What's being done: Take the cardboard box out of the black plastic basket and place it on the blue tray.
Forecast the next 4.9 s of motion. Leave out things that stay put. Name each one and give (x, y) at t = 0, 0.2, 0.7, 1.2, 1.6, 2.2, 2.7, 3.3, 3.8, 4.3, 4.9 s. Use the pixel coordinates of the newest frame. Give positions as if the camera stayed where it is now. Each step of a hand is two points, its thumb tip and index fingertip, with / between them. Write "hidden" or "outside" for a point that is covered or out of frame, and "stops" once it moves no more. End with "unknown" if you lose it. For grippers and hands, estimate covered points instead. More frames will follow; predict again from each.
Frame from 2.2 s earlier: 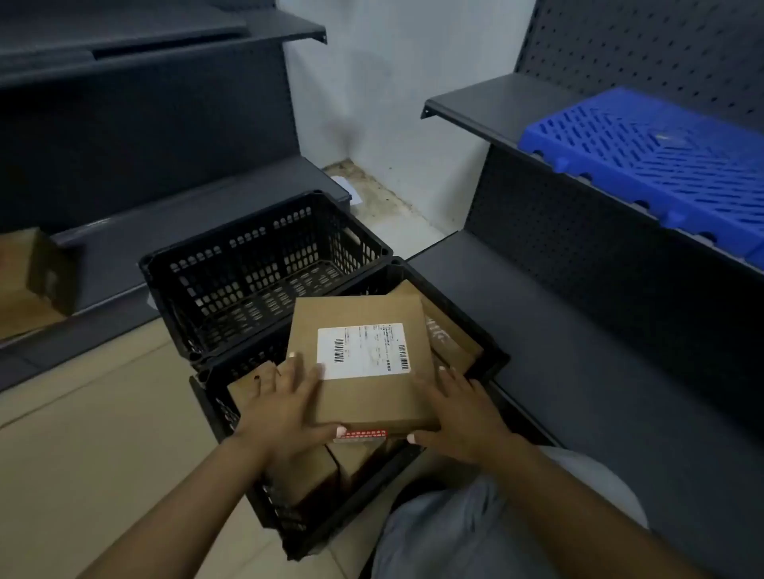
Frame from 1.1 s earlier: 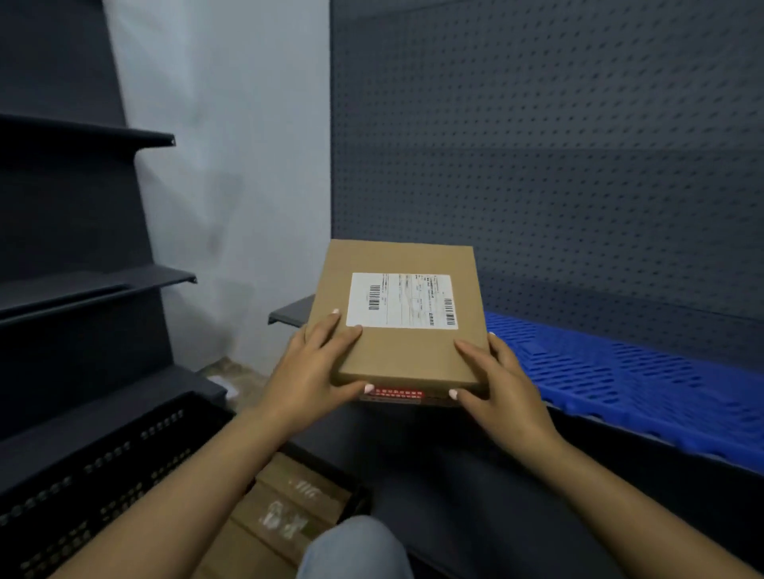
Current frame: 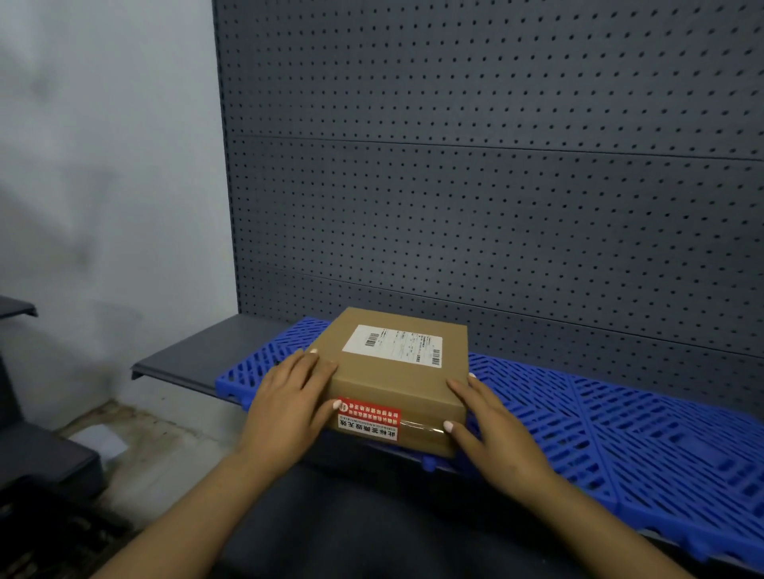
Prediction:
cardboard box with red sticker: (392, 376) (376, 369) (339, 357) (342, 351) (359, 327) stops
left hand: (341, 401)/(330, 369) (333, 409)/(324, 373) (289, 392)/(274, 340) (286, 386)/(264, 329) (129, 576)/(111, 493) outside outside outside outside outside outside
right hand: (444, 419)/(450, 371) (421, 406)/(429, 363) (363, 388)/(371, 351) (354, 384)/(366, 341) (257, 501)/(271, 427) outside outside outside outside outside outside

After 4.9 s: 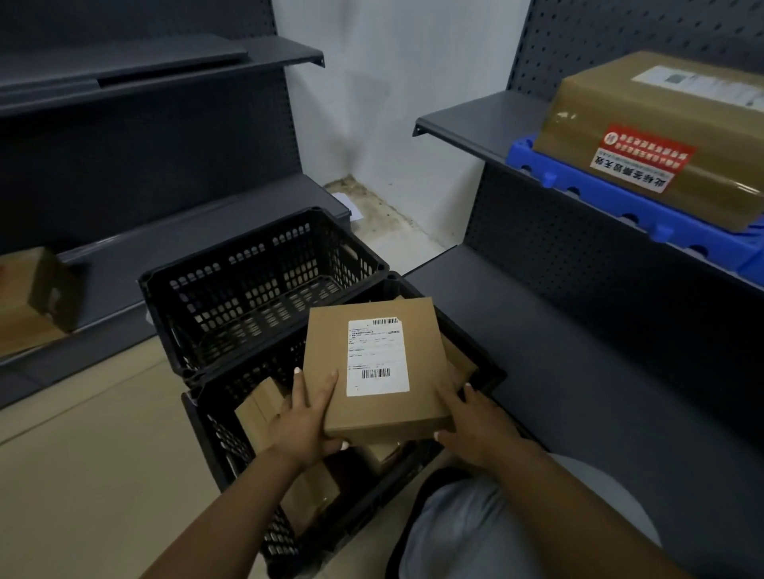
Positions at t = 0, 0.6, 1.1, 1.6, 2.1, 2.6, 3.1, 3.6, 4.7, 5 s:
cardboard box with centered white label: (376, 370) (410, 319) outside outside outside outside outside outside outside outside
left hand: (348, 443)/(331, 366) (364, 398)/(362, 332) (601, 250)/(676, 65) outside outside outside outside outside outside outside
right hand: (430, 433)/(435, 377) (470, 407)/(493, 346) outside outside outside outside outside outside outside outside

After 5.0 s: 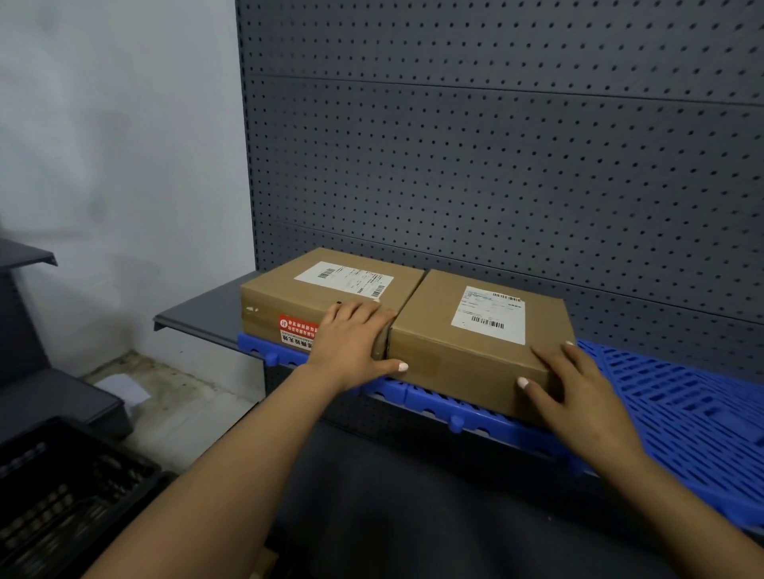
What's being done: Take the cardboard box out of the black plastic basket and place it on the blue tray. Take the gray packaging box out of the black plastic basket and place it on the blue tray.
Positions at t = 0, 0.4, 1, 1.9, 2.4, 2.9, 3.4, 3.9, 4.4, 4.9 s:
cardboard box with centered white label: (480, 340) (479, 341) (425, 340) stops
left hand: (407, 359)/(396, 302) (409, 360)/(396, 300) (631, 476)/(605, 363) outside outside outside outside outside outside outside
right hand: (522, 377)/(537, 342) (523, 379)/(539, 338) (753, 522)/outside outside outside outside/(283, 545) outside outside outside outside

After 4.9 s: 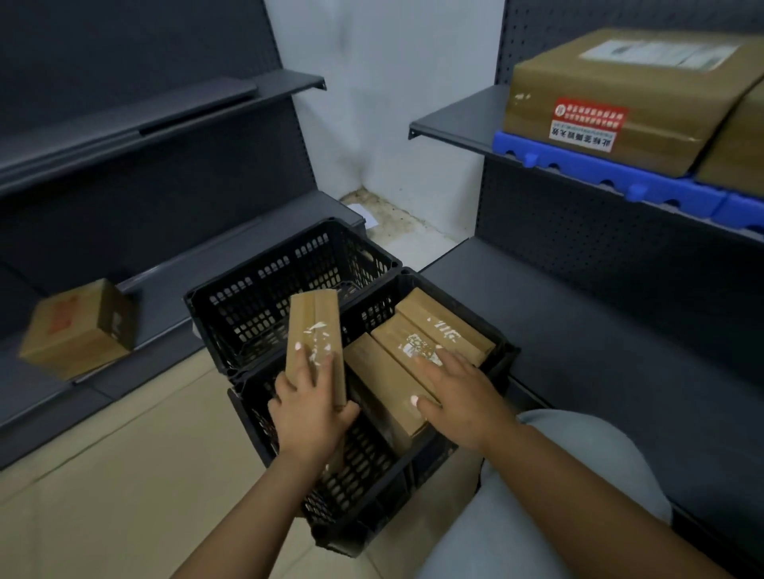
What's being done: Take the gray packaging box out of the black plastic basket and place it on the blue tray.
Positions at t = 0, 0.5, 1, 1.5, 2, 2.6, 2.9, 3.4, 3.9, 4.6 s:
cardboard box with off-center white label: (316, 352) (404, 338) (392, 339) (396, 347) (395, 336) (422, 224) outside hidden outside outside
left hand: (357, 400)/(329, 350) (451, 380)/(459, 345) (440, 418)/(457, 363) (362, 404)/(350, 337) (366, 390)/(351, 332) (386, 308)/(359, 252) (531, 136)/(479, 33) unknown
right hand: (413, 392)/(414, 347) (472, 361)/(485, 317) (454, 369)/(461, 332) (419, 408)/(430, 356) (404, 420)/(427, 348) (468, 318)/(479, 248) (680, 167)/outside unknown

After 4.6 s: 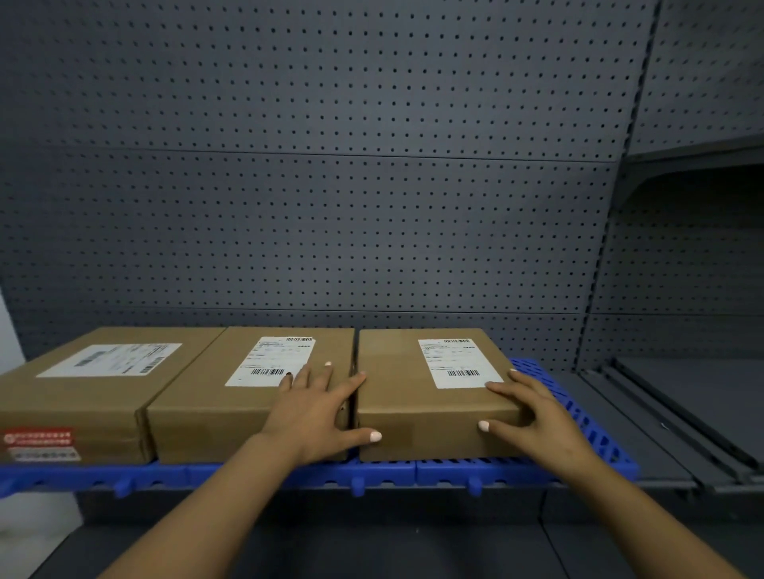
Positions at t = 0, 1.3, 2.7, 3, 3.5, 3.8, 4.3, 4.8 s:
left hand: (380, 434)/(364, 365) outside/(514, 476) outside outside outside/(703, 551) outside outside outside
right hand: (481, 425)/(485, 380) outside/(722, 564) outside outside outside outside outside outside

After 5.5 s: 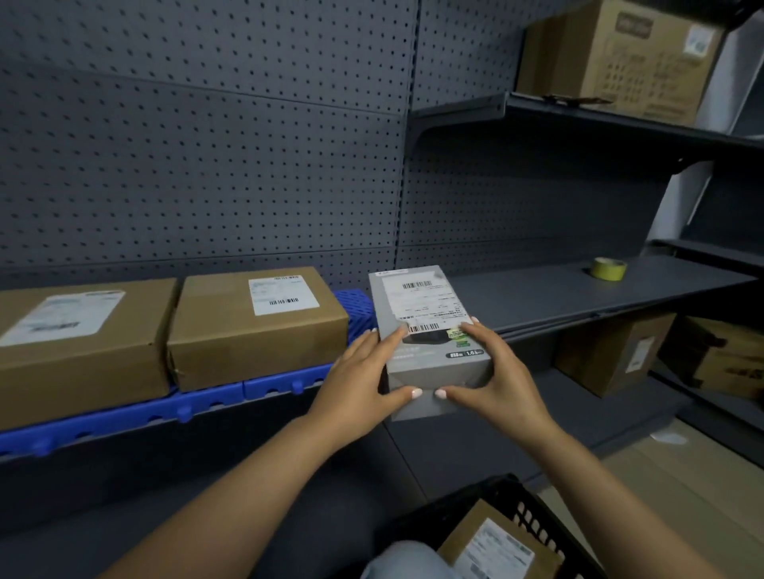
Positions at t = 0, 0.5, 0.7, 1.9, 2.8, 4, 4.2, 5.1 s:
gray packaging box with shipping label: (426, 338) (408, 326) (403, 324) (366, 305) (373, 306) stops
left hand: (421, 388)/(407, 319) (380, 335)/(372, 292) (356, 329)/(330, 289) (334, 338)/(325, 292) (191, 356)/(166, 301) (315, 397)/(306, 331) (410, 463)/(403, 390) outside
right hand: (439, 394)/(458, 323) (438, 353)/(438, 311) (408, 347)/(413, 308) (353, 330)/(361, 286) (292, 331)/(300, 280) (391, 396)/(393, 335) (485, 479)/(485, 412) outside

